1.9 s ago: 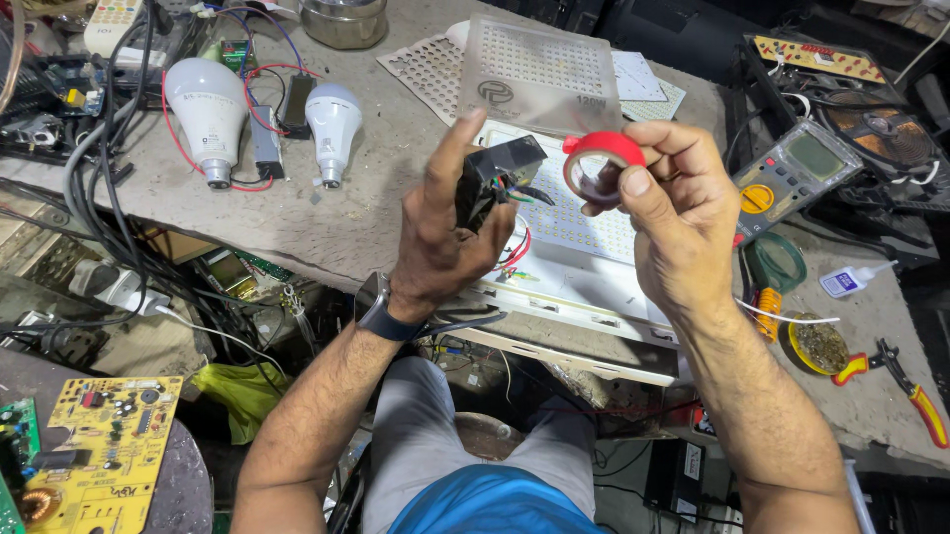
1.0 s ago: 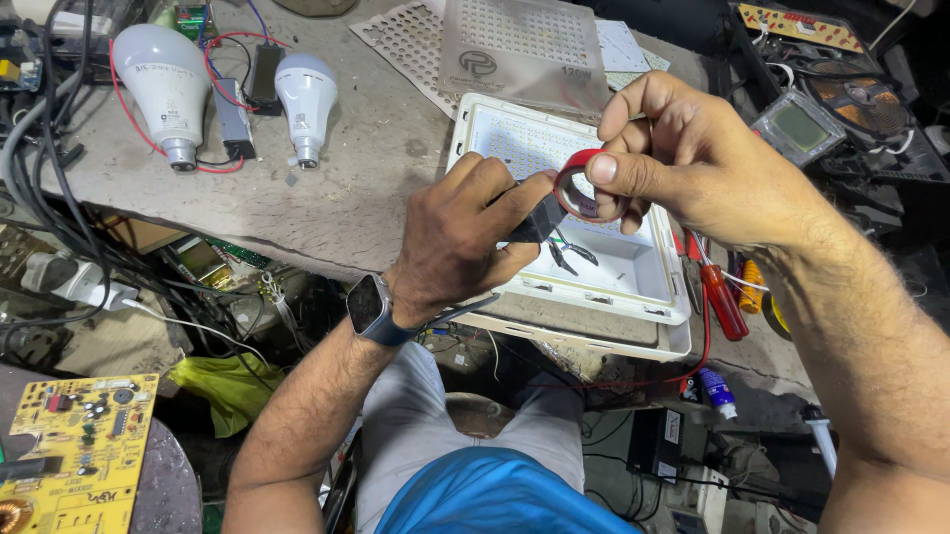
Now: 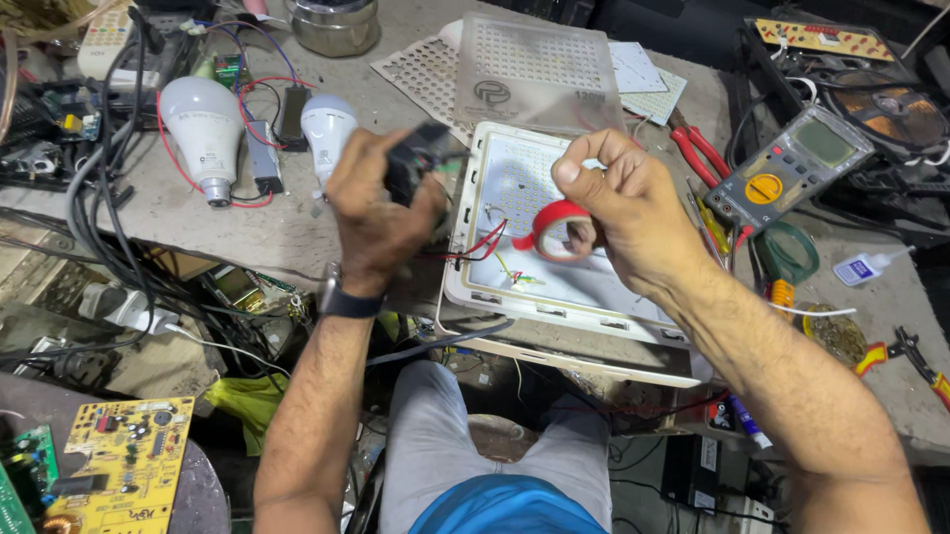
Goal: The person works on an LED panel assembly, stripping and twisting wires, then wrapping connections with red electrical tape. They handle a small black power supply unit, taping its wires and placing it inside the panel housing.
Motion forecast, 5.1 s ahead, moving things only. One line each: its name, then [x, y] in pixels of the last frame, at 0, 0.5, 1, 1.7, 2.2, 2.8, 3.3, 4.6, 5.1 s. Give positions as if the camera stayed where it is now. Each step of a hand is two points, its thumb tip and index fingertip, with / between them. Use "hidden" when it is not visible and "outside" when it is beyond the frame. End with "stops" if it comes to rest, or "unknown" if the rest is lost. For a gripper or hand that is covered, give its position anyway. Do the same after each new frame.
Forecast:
red electrical tape roll: [564, 233] [525, 181] [540, 183] [553, 189] [554, 196] [538, 187] [524, 189] [470, 233] [456, 201]
small black power supply unit: [417, 162] [488, 230] [499, 233] [500, 229] [497, 235] [490, 231] [459, 203] [405, 192] [394, 196]
left hand: [433, 166]/[413, 122] [493, 237]/[467, 161] [487, 250]/[498, 195] [500, 251]/[492, 196] [502, 247]/[503, 177] [487, 244]/[493, 191] [466, 215]/[452, 168] [400, 192]/[411, 164] [431, 222]/[383, 177]
right hand: [567, 157]/[568, 157] [525, 117]/[542, 113] [515, 126]/[544, 131] [538, 131]/[533, 141] [550, 129]/[556, 139] [526, 122]/[559, 125] [514, 137]/[518, 135] [441, 209]/[437, 189] [448, 190]/[450, 154]

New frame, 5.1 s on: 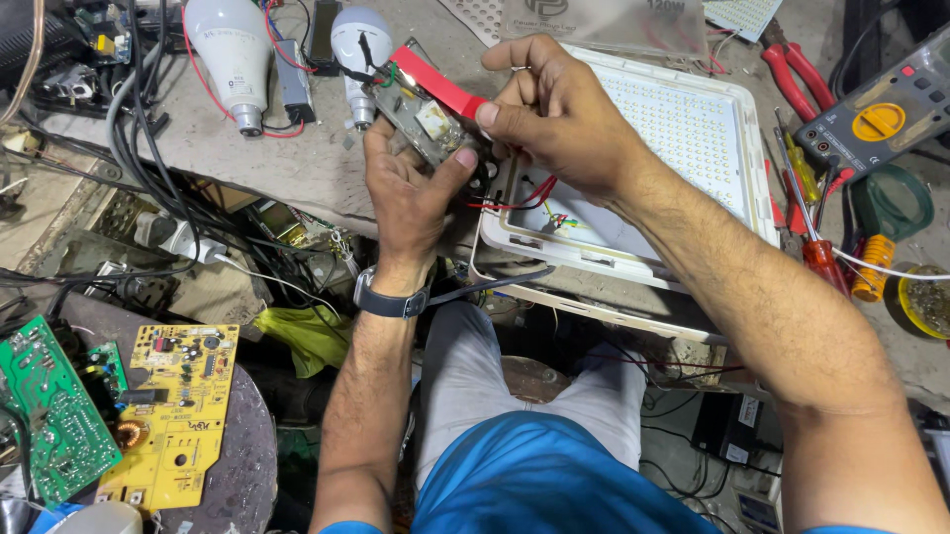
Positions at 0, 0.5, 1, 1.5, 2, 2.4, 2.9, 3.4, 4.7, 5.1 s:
red electrical tape roll: [496, 126] [497, 124] [489, 129] [517, 123] [564, 122] [543, 136] [542, 136] [522, 128] outside outside
small black power supply unit: [427, 120] [419, 119] [438, 85] [397, 55] [439, 63] [443, 69] [467, 75] [439, 70] [540, 99] [545, 96]
left hand: [467, 151]/[415, 99] [474, 154]/[421, 101] [478, 120]/[475, 89] [459, 77]/[398, 36] [454, 83]/[409, 34] [450, 77]/[406, 40] [448, 89]/[456, 56] [410, 79]/[440, 46] [543, 125]/[509, 39] [545, 124]/[506, 44]
right hand: [486, 112]/[491, 69] [483, 106]/[485, 72] [471, 92]/[478, 79] [489, 102]/[533, 73] [547, 87]/[597, 79] [516, 116]/[560, 113] [518, 123]/[555, 115] [518, 164]/[532, 120] outside outside

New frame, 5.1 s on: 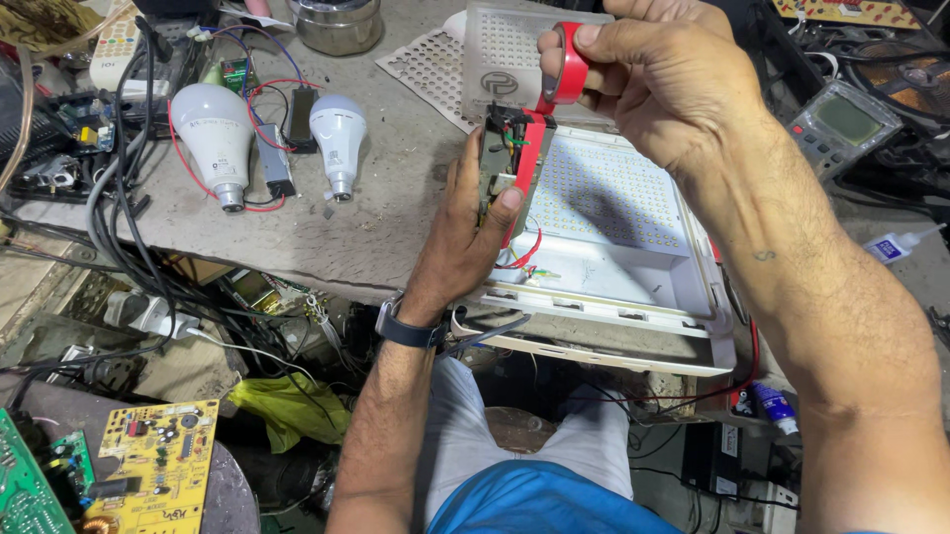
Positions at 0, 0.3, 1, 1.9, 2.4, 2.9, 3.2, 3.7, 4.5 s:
red electrical tape roll: [563, 62] [572, 62] [502, 182] [520, 189] [509, 150] [545, 76] [574, 90] [582, 104] [523, 199]
small black power supply unit: [512, 168] [518, 172] [445, 110] [438, 99] [468, 125] [533, 167] [527, 166] [514, 152] [473, 136]
left hand: [515, 192]/[474, 126] [522, 194]/[482, 129] [455, 130]/[432, 112] [412, 100]/[432, 98] [431, 119]/[474, 115] [522, 177]/[500, 131] [523, 181]/[491, 140] [524, 183]/[481, 145] [481, 157]/[452, 136]
right hand: [585, 30]/[581, 13] [598, 34]/[602, 6] [495, 158]/[534, 138] [505, 187]/[543, 171] [523, 187]/[542, 91] [588, 43]/[579, 39] [609, 71]/[612, 37] [628, 80]/[630, 83] [523, 169]/[534, 169]

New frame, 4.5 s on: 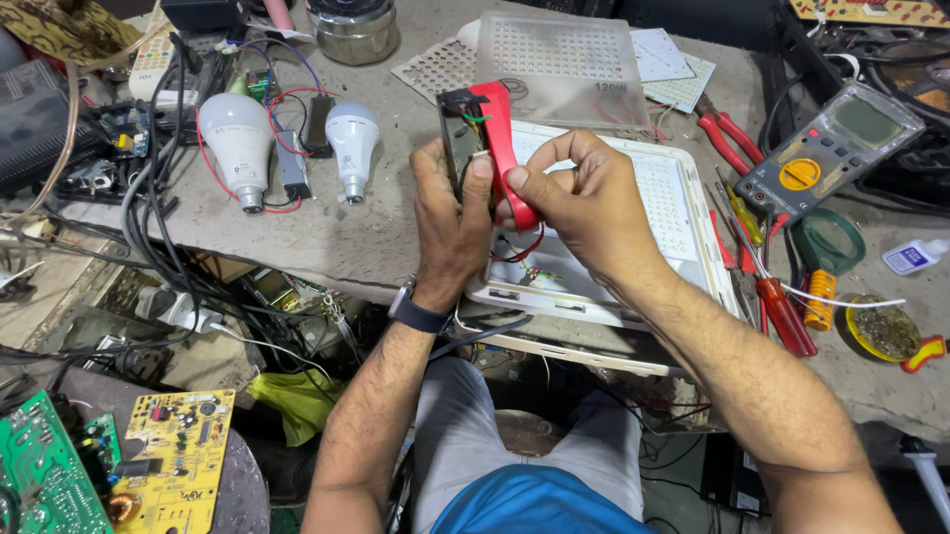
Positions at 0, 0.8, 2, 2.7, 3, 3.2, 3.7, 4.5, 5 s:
red electrical tape roll: [521, 202] [513, 215] [527, 370] [610, 192] [629, 172] [633, 185] [628, 218] [607, 226] [602, 268]
small black power supply unit: [475, 141] [473, 153] [482, 97] [541, 188] [553, 174] [578, 177] [582, 215] [567, 223] [567, 223]
left hand: [481, 161]/[455, 142] [496, 160]/[482, 158] [519, 78]/[453, 68] [558, 218]/[519, 148] [556, 210]/[523, 115] [558, 206]/[558, 109] [560, 244]/[551, 151] [607, 187]/[580, 189] [556, 166]/[536, 165]
right hand: [520, 173]/[532, 173] [502, 179]/[520, 185] [488, 360]/[491, 347] [610, 217]/[629, 162] [635, 198]/[660, 167] [636, 211]/[654, 178] [632, 248]/[644, 213] [620, 250]/[633, 206] [601, 255]/[615, 243]

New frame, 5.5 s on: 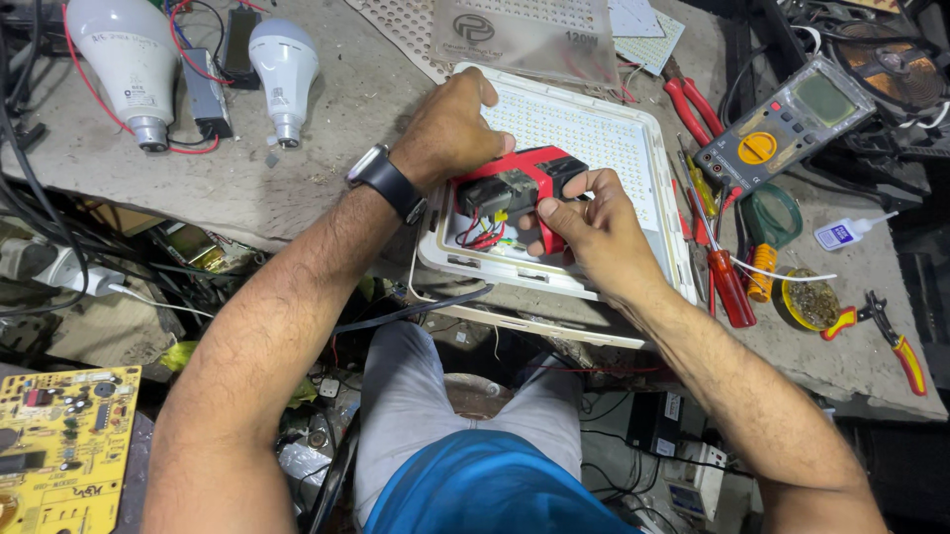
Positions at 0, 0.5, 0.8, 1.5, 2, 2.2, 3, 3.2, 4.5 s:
red electrical tape roll: [551, 227] [560, 214] [561, 213] [563, 211] [560, 181] [561, 183] [573, 187] [574, 173] [534, 164]
small black power supply unit: [520, 181] [529, 170] [546, 153] [501, 150] [541, 166] [556, 158] [590, 183] [560, 174] [514, 173]
left hand: [516, 143]/[490, 96] [512, 122]/[514, 144] [563, 183]/[512, 153] [438, 84]/[490, 149] [441, 115]/[489, 147] [499, 139]/[495, 128] [497, 127]/[511, 142] [497, 102]/[491, 106] [399, 129]/[452, 123]
right hand: [546, 201]/[565, 193] [553, 212]/[582, 195] [544, 211]/[579, 189] [521, 205]/[566, 198] [494, 187]/[539, 151] [494, 186]/[542, 160] [514, 191]/[539, 173] [506, 181]/[538, 163] [477, 181]/[489, 142]

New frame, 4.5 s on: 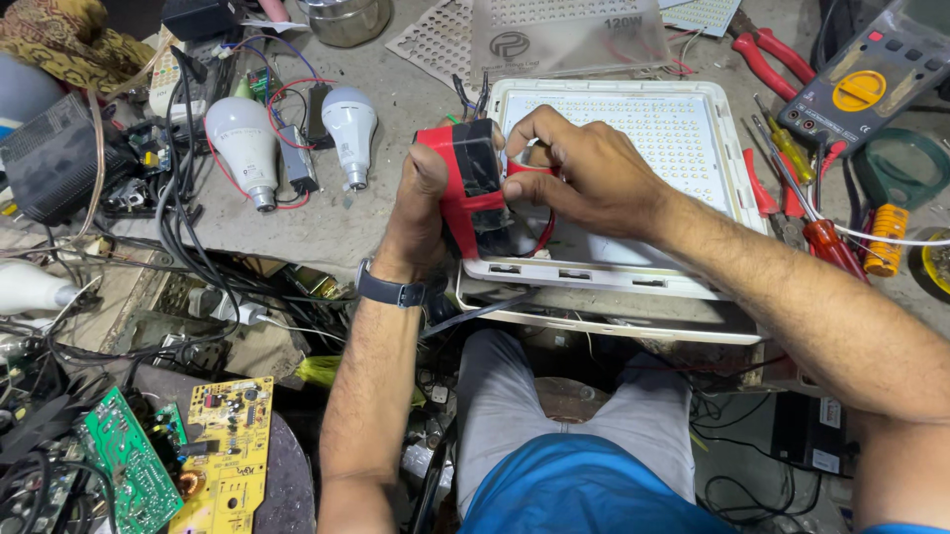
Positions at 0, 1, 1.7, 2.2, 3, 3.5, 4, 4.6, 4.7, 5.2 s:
red electrical tape roll: [531, 166] [519, 200] hidden hidden hidden outside outside outside outside hidden
small black power supply unit: [468, 185] [439, 204] [418, 208] [406, 210] [512, 146] [745, 141] [639, 166] [719, 206] [717, 207] [729, 226]
left hand: [417, 158]/[479, 139] [508, 276]/[461, 179] [423, 233]/[422, 183] [435, 213]/[426, 145] [536, 175]/[485, 107] [715, 236]/[710, 88] [564, 229]/[557, 127] [576, 200]/[583, 196] [565, 194]/[575, 196] [534, 218]/[532, 204]
right hand: [507, 189]/[516, 149] [508, 257]/[518, 228] outside outside [840, 193]/[849, 138] [777, 114]/[730, 136] [658, 117]/[629, 104] [777, 182]/[776, 125] [768, 203]/[763, 145] [763, 245]/[791, 173]

